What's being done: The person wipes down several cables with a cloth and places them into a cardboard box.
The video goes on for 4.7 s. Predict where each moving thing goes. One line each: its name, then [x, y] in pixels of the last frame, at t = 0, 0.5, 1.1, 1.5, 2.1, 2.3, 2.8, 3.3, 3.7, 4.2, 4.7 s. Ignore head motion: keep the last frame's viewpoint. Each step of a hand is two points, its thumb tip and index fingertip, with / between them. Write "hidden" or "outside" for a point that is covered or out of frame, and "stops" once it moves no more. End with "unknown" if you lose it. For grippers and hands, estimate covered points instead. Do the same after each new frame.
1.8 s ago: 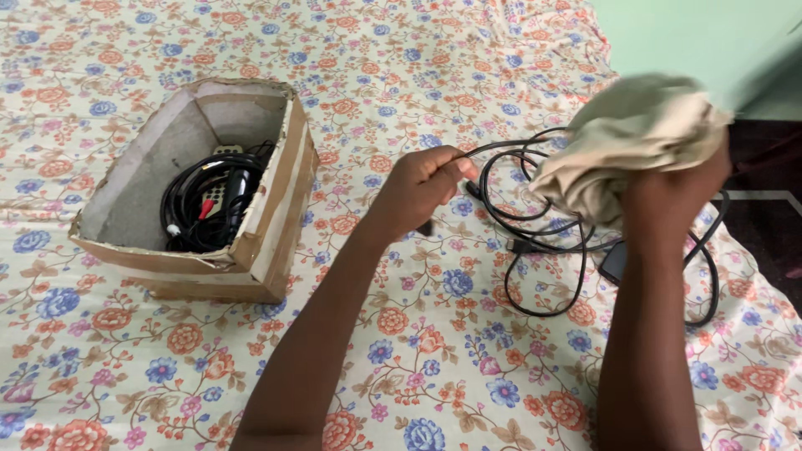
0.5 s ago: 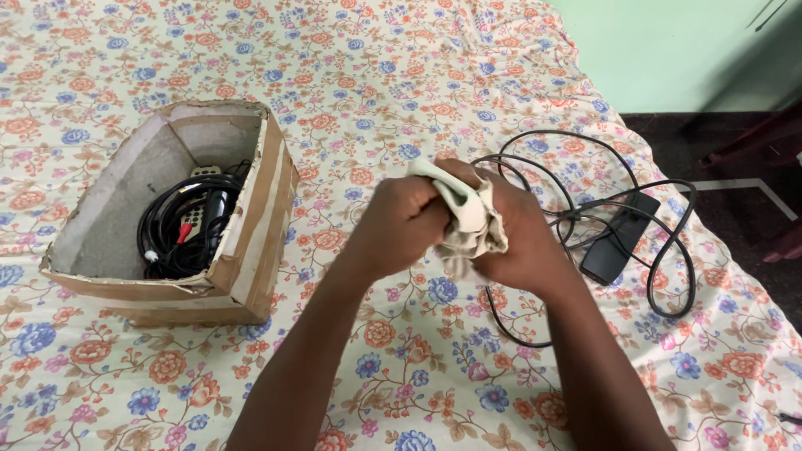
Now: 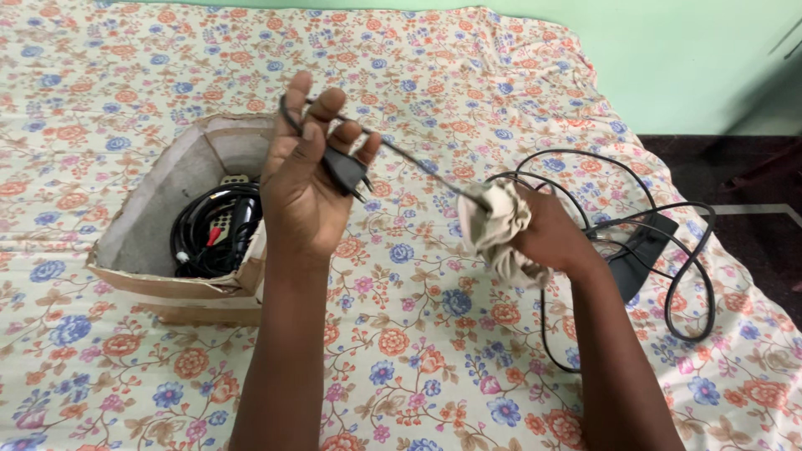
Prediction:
pale green cloth: [499, 228] [509, 225] [615, 164] [519, 227] [446, 335] stops
black power cord with two-pin plug: [407, 157] [444, 230] [418, 110] [406, 92] [423, 155] [401, 150] [367, 147] [390, 162] [461, 212] [471, 254] [473, 237]
left hand: [314, 128]/[306, 77] [443, 193]/[422, 144] [393, 152]/[419, 172] [362, 143]/[392, 168] [348, 152]/[391, 193] [314, 158]/[362, 171] [285, 155]/[322, 121] [419, 169]/[430, 126] [475, 215]/[478, 244] [438, 220]/[463, 263] [465, 205]/[473, 210]
right hand: [492, 229]/[489, 204] [519, 247]/[512, 195] [624, 158]/[648, 148] [519, 237]/[509, 199] [458, 224]/[462, 204] [469, 207]/[458, 206] [444, 230]/[429, 224] [452, 253]/[444, 235] [492, 236]/[493, 215] [538, 219]/[470, 189] [497, 203]/[485, 178]

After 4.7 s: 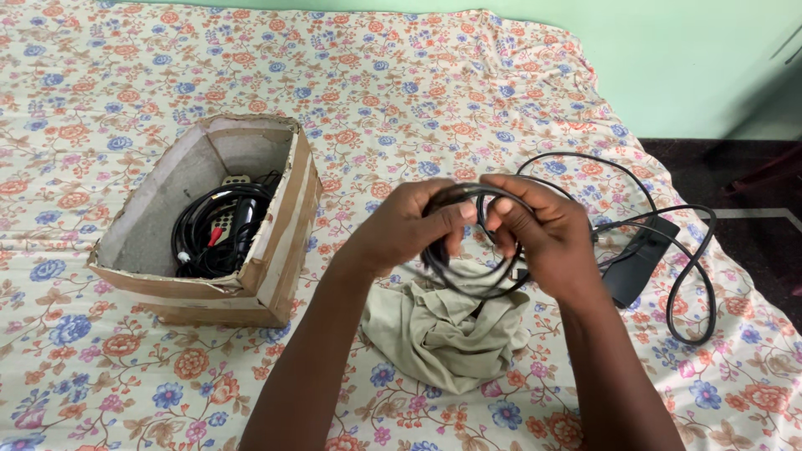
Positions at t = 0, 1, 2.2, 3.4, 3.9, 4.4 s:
black power cord with two-pin plug: [476, 238] [341, 141] [518, 215] [504, 212] [587, 174] [556, 171]
left hand: [468, 206]/[476, 211] [253, 130]/[272, 107] [499, 207]/[522, 218] [481, 206]/[495, 205] [548, 286]/[526, 177] [505, 219]/[508, 183]
right hand: [500, 204]/[488, 180] [485, 220]/[467, 201] [534, 205]/[528, 205] [554, 176]/[529, 181] [649, 163]/[613, 153] [583, 176]/[572, 154]

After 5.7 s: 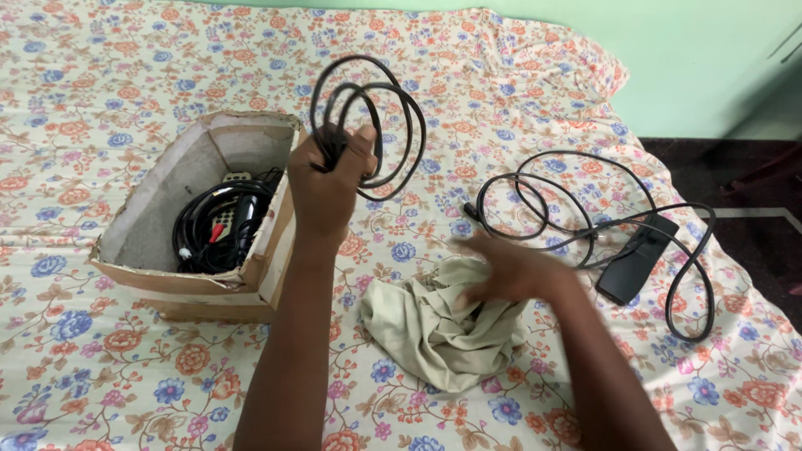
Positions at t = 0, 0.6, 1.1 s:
pale green cloth: [441, 328] [429, 245] [410, 264]
black power cord with two-pin plug: [366, 128] [398, 140] [414, 151]
left hand: [370, 131]/[367, 154] [397, 143]/[391, 167] [412, 151]/[401, 178]
right hand: [454, 307]/[448, 237] [452, 249]/[439, 223] [434, 301]/[420, 249]

